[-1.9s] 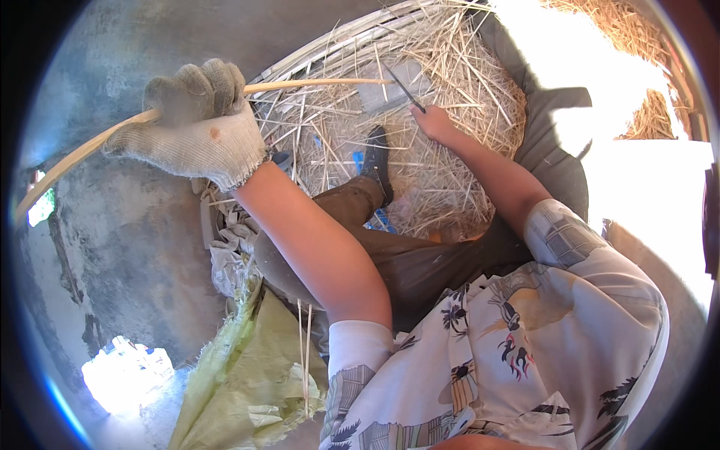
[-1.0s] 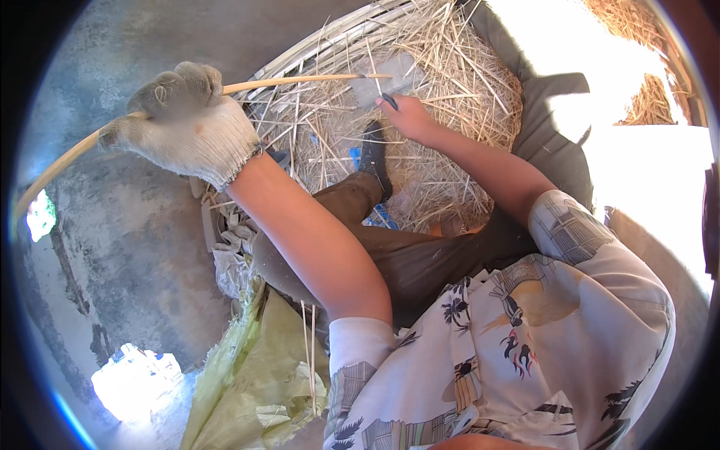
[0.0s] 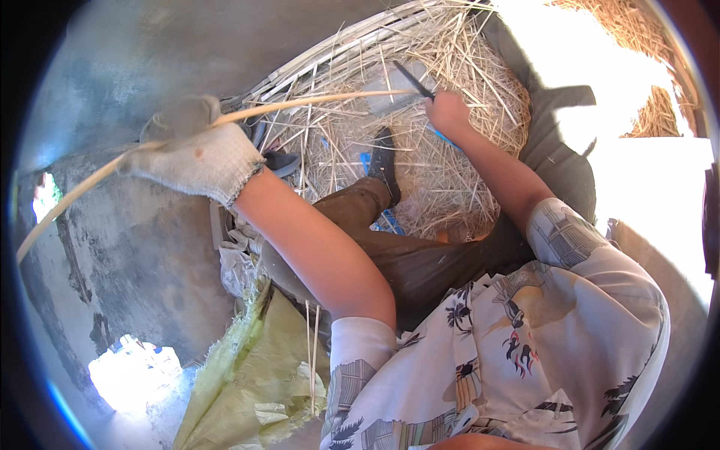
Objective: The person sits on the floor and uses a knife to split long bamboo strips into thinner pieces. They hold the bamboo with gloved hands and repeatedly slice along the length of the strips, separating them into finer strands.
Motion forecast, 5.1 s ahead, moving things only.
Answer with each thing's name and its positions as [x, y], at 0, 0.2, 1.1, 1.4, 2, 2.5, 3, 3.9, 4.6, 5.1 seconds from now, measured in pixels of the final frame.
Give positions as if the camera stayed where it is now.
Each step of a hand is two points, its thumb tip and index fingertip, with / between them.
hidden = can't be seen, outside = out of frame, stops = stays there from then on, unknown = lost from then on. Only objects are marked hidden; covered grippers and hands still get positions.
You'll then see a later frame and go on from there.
long bamboo strip: [197, 124] [210, 136] [205, 159] [216, 165] [204, 181] [205, 189] [234, 156] [228, 178] [274, 149] [336, 92]
blue utility knife: [442, 137] [442, 137] [450, 143] [440, 141] [446, 162] [433, 233] [417, 285] [339, 414] [311, 393] [564, 202]
left hand: [126, 190]/[164, 138] [129, 209]/[157, 171] [155, 216]/[159, 161] [164, 214]/[165, 171] [169, 239]/[150, 200] [172, 249]/[162, 214] [165, 244]/[158, 217] [158, 242]/[160, 220] [206, 239]/[210, 224] [379, 318]/[356, 301]
right hand: [425, 100]/[438, 102] [430, 110]/[440, 105] [461, 138]/[459, 128] [450, 137]/[452, 121] [450, 120]/[473, 79] [458, 143]/[453, 79] [482, 163]/[428, 113] [416, 113]/[414, 98] [340, 43]/[335, 68] outside

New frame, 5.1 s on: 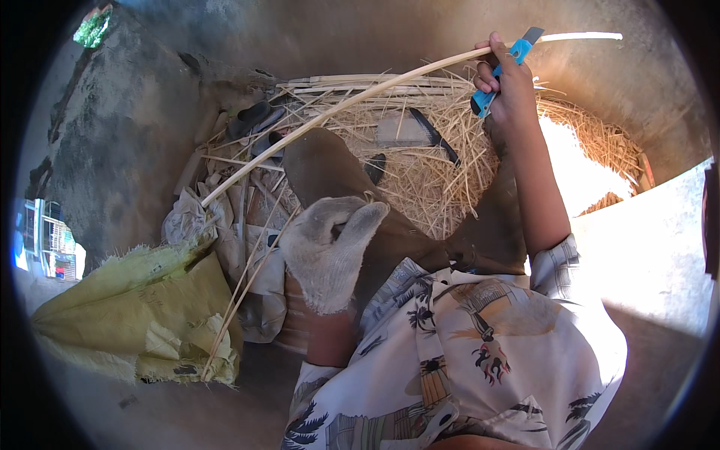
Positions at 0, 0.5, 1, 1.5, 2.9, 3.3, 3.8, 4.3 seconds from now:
long bamboo strip: [399, 79] [432, 58] [365, 84] [376, 81] [448, 71] [436, 73] [420, 63] [411, 57]
blue utility knife: [503, 72] [482, 63] [463, 150] [437, 156] [462, 132] [442, 130] [424, 158] [423, 112]
left hand: [376, 199]/[358, 189] [351, 197]/[354, 195] [358, 206]/[379, 196] [373, 202]/[387, 194] [410, 212]/[411, 208] [407, 207]/[406, 205] stops
right hand: [497, 37]/[479, 48] [455, 56]/[454, 58] [474, 170]/[462, 145] [440, 157]/[440, 160] [446, 133]/[456, 143] [436, 131]/[442, 133] [423, 147]/[429, 147] [439, 114]/[442, 116]

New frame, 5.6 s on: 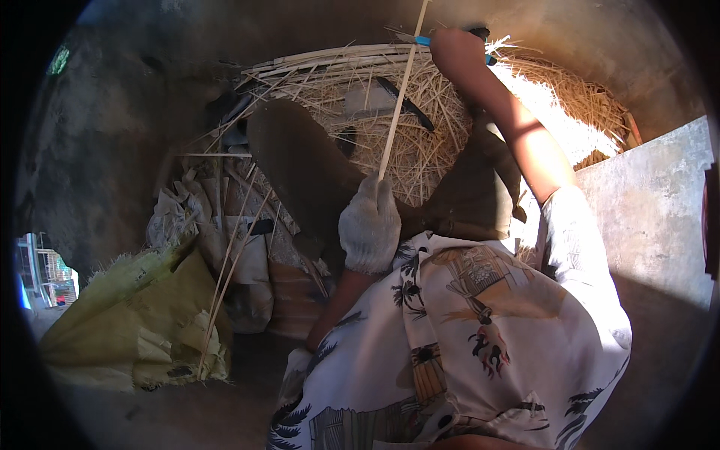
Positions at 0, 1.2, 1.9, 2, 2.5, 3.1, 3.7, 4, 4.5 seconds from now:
long bamboo strip: [413, 51] [380, 46] [380, 51] [371, 52] [371, 40] [384, 37] [434, 33] [397, 42] [398, 54]
blue utility knife: [431, 43] [392, 130] [395, 145] [392, 98] [393, 58] [406, 57] outside [412, 99] [413, 88]
left hand: [384, 185]/[378, 180] [376, 183]/[372, 179] [367, 183]/[380, 194] [360, 181]/[374, 193] [360, 184]/[372, 200] [371, 196]/[383, 214] [388, 207]/[393, 212] [379, 206]/[383, 208] [382, 198]/[386, 198]
right hand: [438, 55]/[439, 58] [397, 124]/[403, 121] [396, 134]/[400, 131] [394, 99]/[397, 98] [400, 66]/[403, 66] [413, 55]/[417, 55] outside [421, 100]/[424, 101] [420, 84]/[423, 86]

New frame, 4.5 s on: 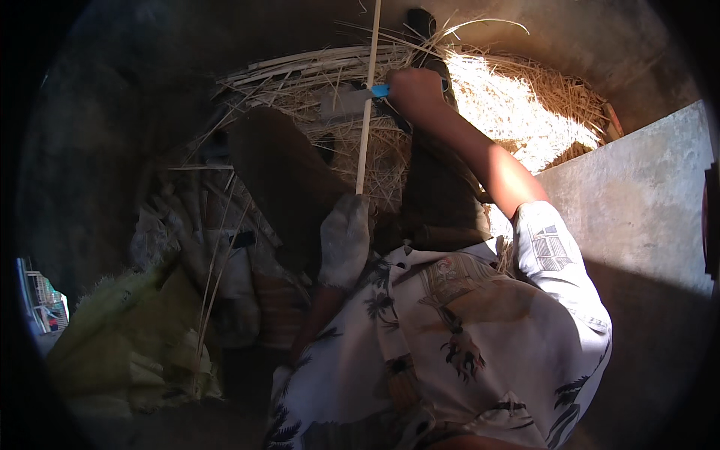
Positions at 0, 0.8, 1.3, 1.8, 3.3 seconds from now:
long bamboo strip: [372, 56] [395, 48] [393, 46] [402, 60] [412, 66]
blue utility knife: [389, 90] [416, 43] [413, 28] [408, 114] [419, 107]
left hand: [362, 206]/[365, 205] [368, 212]/[374, 216] [368, 215]/[372, 219] [377, 224]/[374, 219] [380, 225]/[375, 223]
right hand: [396, 86]/[399, 87] [416, 52]/[418, 53] [420, 31]/[421, 33] [420, 108]/[424, 111] [425, 102]/[430, 106]

